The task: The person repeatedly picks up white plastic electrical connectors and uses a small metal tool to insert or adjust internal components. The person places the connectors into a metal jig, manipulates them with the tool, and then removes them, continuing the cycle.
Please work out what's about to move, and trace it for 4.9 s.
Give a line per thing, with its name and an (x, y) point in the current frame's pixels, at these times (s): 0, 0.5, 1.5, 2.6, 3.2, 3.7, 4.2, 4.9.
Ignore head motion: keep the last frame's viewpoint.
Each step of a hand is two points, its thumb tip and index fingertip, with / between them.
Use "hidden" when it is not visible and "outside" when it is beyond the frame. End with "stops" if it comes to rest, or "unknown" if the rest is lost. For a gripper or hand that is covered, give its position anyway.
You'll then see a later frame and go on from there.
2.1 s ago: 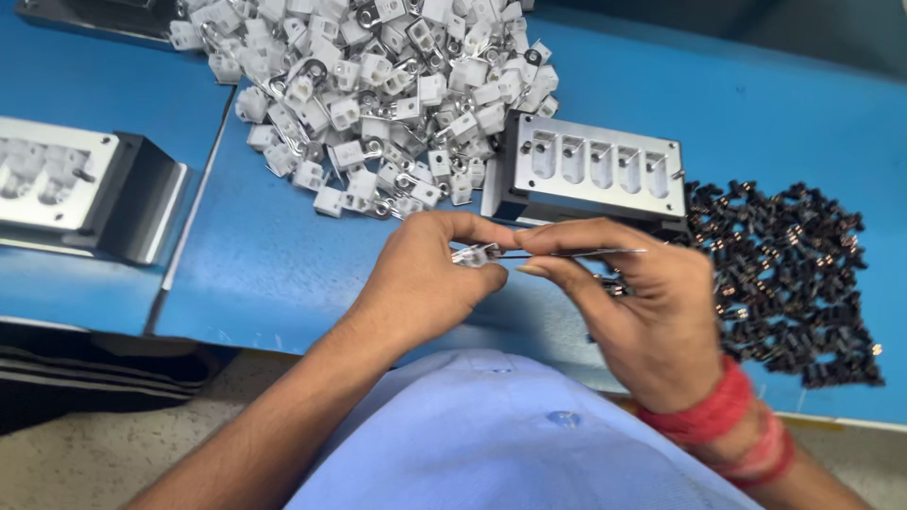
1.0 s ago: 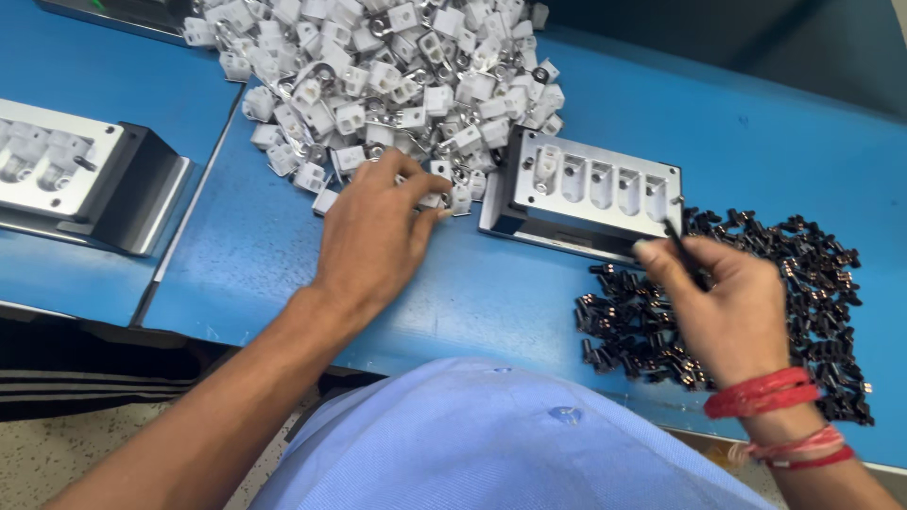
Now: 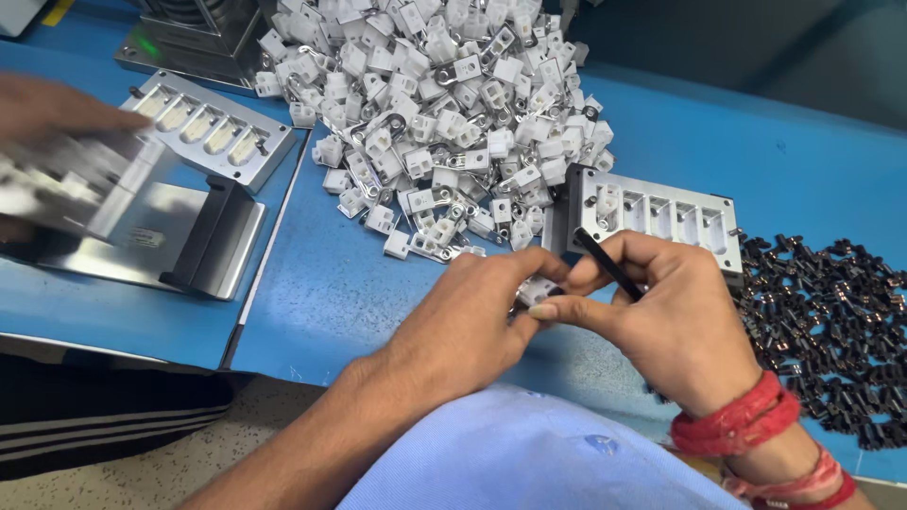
black metal tweezers: (611, 266) (675, 266) (668, 201) (660, 308) (583, 250) (667, 288) (631, 306) (693, 191)
white connector with metal tab: (534, 293) (539, 282) (630, 211) stops
white connector with metal tab: hidden hidden (468, 254) (561, 309) (498, 307) (507, 313) (547, 337) (667, 213)
left hand: (554, 318)/(561, 274) (549, 298)/(551, 273) (474, 269)/(482, 227) (567, 313)/(565, 283) (539, 328)/(541, 292) (533, 326)/(526, 307) (558, 342)/(557, 312) (442, 270)/(405, 218)
right hand: (556, 316)/(585, 297) (641, 279)/(636, 252) (638, 219)/(652, 189) (606, 327)/(601, 312) (525, 299)/(540, 282) (607, 296)/(598, 269) (592, 333)/(584, 305) (641, 224)/(672, 200)

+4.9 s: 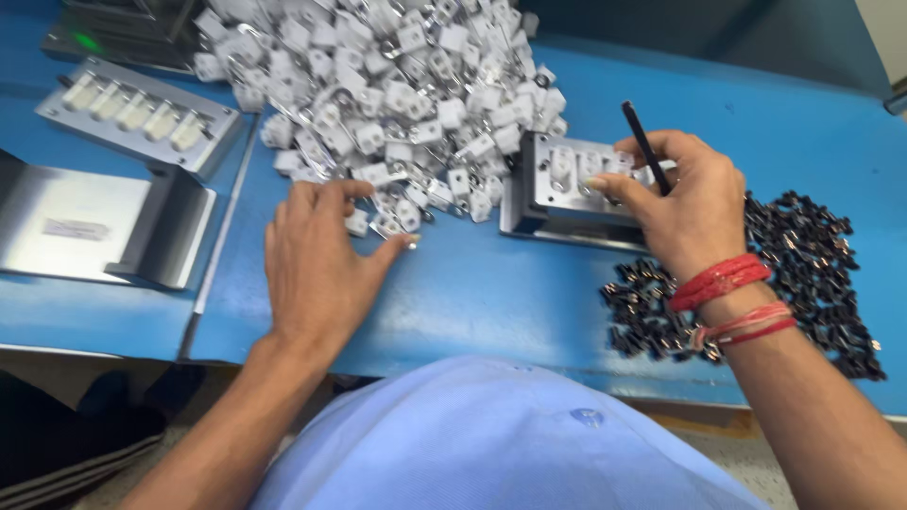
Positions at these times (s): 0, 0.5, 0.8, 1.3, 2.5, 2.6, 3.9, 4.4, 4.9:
black metal tweezers: (648, 150) (654, 187) (606, 283) (587, 234) (607, 277) (603, 275) (632, 259) (592, 249) (607, 261)
white connector with metal tab: (618, 170) (597, 171) stops
white connector with metal tab: (401, 217) (401, 223) (427, 248) (485, 252) (488, 268) (493, 272) (629, 175) stops
white connector with metal tab: hidden hidden hidden hidden hidden hidden (499, 266) (511, 241) (505, 258)
left hand: (404, 245)/(362, 194) (411, 242)/(391, 217) (438, 260)/(429, 229) (502, 266)/(504, 228) (513, 286)/(514, 259) (512, 294)/(516, 266) (534, 279)/(509, 262) (538, 258)/(534, 231) (523, 283)/(526, 253)
right hand: (600, 187)/(629, 162) (613, 211)/(633, 181) (583, 310)/(592, 287) (555, 266)/(553, 257) (572, 285)/(568, 257) (563, 282)/(561, 255) (582, 276)/(598, 265) (577, 256)/(569, 255) (554, 259)/(554, 229)

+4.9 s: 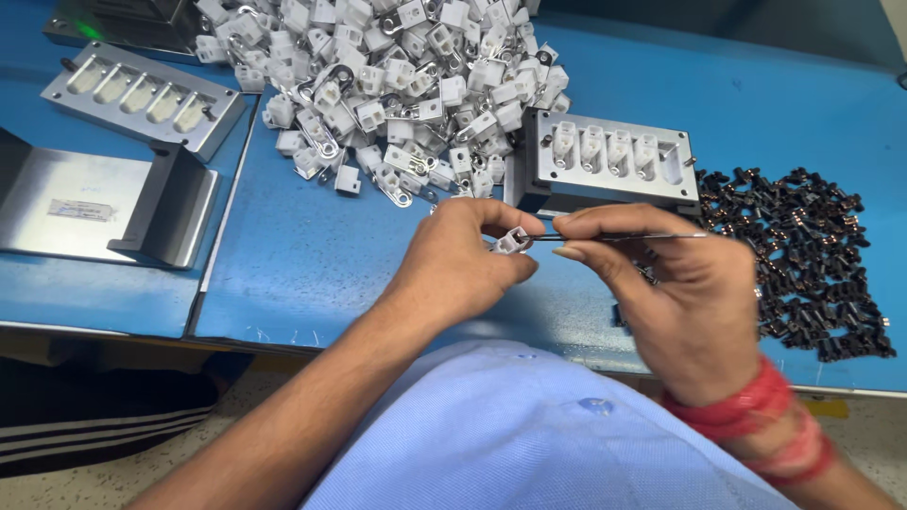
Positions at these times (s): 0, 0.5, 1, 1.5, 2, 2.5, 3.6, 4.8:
black metal tweezers: (612, 237) (668, 192) (690, 148) (699, 144) (440, 112) (205, 56) (647, 124) (631, 299)
five-slot metal jig plate: (615, 154) (615, 154) (615, 154) (604, 139) (349, 122) (90, 188) (55, 181) (55, 181)
five-slot metal jig plate: (140, 98) (140, 98) (140, 98) (140, 98) (140, 98) (159, 104) (605, 156) (605, 162)
white connector with metal tab: (563, 144) (563, 144) (563, 144) (561, 115) (268, 101) outside outside hidden
white connector with metal tab: (591, 149) (591, 149) (591, 149) (587, 129) (316, 111) (57, 180) (16, 175) (16, 175)
white connector with metal tab: (618, 153) (618, 153) (618, 153) (614, 141) (355, 120) (97, 184) (56, 182) (56, 182)
white connector with metal tab: (645, 156) (645, 156) (645, 156) (644, 151) (373, 121) (109, 183) (75, 169) (75, 169)
white connector with metal tab: (510, 241) (542, 230) (662, 160) (666, 157) (432, 128) (178, 192) (106, 186) (106, 186)
left hand: (528, 265)/(531, 235) (567, 262)/(560, 200) (586, 195)/(586, 207) (601, 154)/(576, 144) (309, 137)/(335, 126) (26, 196)/(71, 199) (283, 136)/(233, 103) (487, 176)/(482, 123)
right hand: (558, 237)/(558, 206) (640, 227)/(623, 207) (648, 174)/(671, 147) (655, 169)/(671, 128) (394, 153)/(405, 69) (154, 104)/(196, 47) (625, 215)/(621, 124) (583, 313)/(586, 294)

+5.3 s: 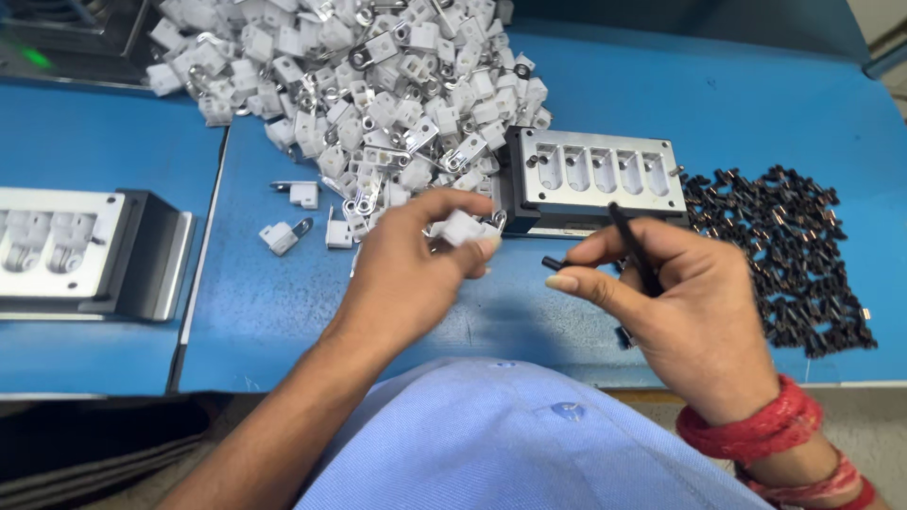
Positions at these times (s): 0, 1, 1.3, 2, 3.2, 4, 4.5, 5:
black metal tweezers: (635, 251) (662, 271) (615, 235) (650, 174) (484, 203) (532, 189) (603, 239) (644, 229)
white connector with metal tab: (468, 229) (538, 283) (574, 246) (550, 159) stops
white connector with metal tab: hidden hidden hidden hidden (334, 182) (467, 236) (471, 249) (480, 262)
left hand: (490, 249)/(481, 218) (571, 300)/(567, 261) (573, 320)/(564, 196) (320, 223)/(321, 184) (314, 190)/(343, 150) (494, 239)/(489, 195) (505, 268)/(496, 244) (520, 281)/(512, 257)
right hand: (560, 277)/(574, 258) (637, 277)/(638, 248) (566, 262)/(574, 216) (594, 199)/(613, 163) (462, 234)/(450, 216) (481, 237)/(493, 219) (577, 255)/(564, 236) (624, 254)/(617, 228)

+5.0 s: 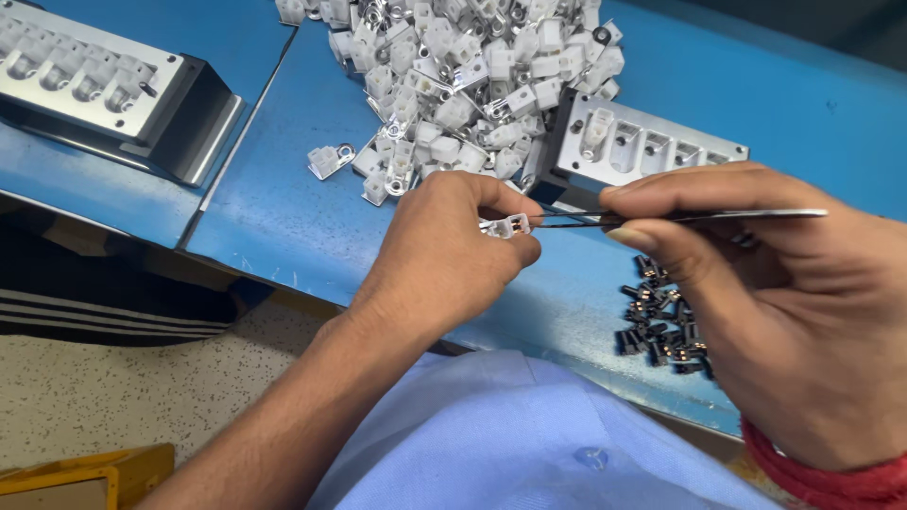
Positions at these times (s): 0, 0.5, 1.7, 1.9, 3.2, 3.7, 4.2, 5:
black metal tweezers: (680, 217) (678, 116) (736, 188) (736, 283) (595, 194) (622, 186) (739, 239) (733, 198)
white connector with metal tab: (505, 227) (529, 168) (640, 147) stops
white connector with metal tab: (330, 160) (330, 160) (350, 182) (348, 180) (523, 135) (556, 134) (525, 216) (696, 182)
left hand: (532, 250)/(534, 225) (531, 185)/(543, 161) (343, 198)/(371, 155) (355, 200)/(361, 164) (530, 202)/(554, 157) (558, 215)/(582, 177) (538, 251)/(538, 230) (484, 205)/(457, 139)
right hand: (648, 240)/(649, 208) (636, 125)/(634, 100) (683, 185)/(710, 147) (681, 281)/(695, 263) (535, 225)/(554, 205) (558, 223)/(582, 209) (694, 239)/(700, 211) (662, 224)/(694, 188)

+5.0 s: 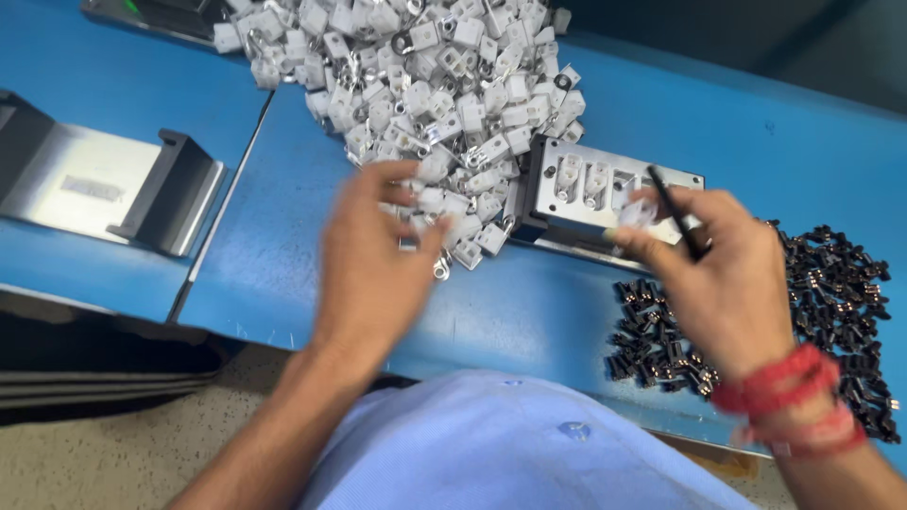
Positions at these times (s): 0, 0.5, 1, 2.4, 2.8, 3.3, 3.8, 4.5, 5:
black metal tweezers: (676, 215) (677, 299) (612, 292) (598, 249) (647, 242) (709, 219) (637, 325) (541, 239) (633, 286)
white connector with metal tab: (636, 213) (613, 185) stops
white connector with metal tab: hidden (381, 215) (512, 289) (486, 257) (609, 238) (645, 200) stops
white connector with metal tab: hidden hidden (355, 210) (355, 210) (355, 210) (341, 222) (345, 200) (405, 284) (402, 276)
small black insert: hidden hidden hidden hidden hidden hidden hidden (490, 242) (585, 274)
left hand: (455, 242)/(424, 184) (411, 220)/(377, 213) (536, 305)/(539, 264) (504, 282)/(512, 248) (501, 300)/(503, 209) (338, 239)/(349, 211) (360, 219)/(320, 222) (475, 271)/(466, 249) (443, 288)/(436, 258)
right hand: (618, 243)/(642, 208) (631, 318)/(631, 284) (573, 320)/(567, 299) (541, 259)/(539, 222) (598, 267)/(619, 225) (657, 229)/(685, 210) (600, 338)/(628, 321) (511, 254)/(509, 247) (593, 303)/(626, 281)

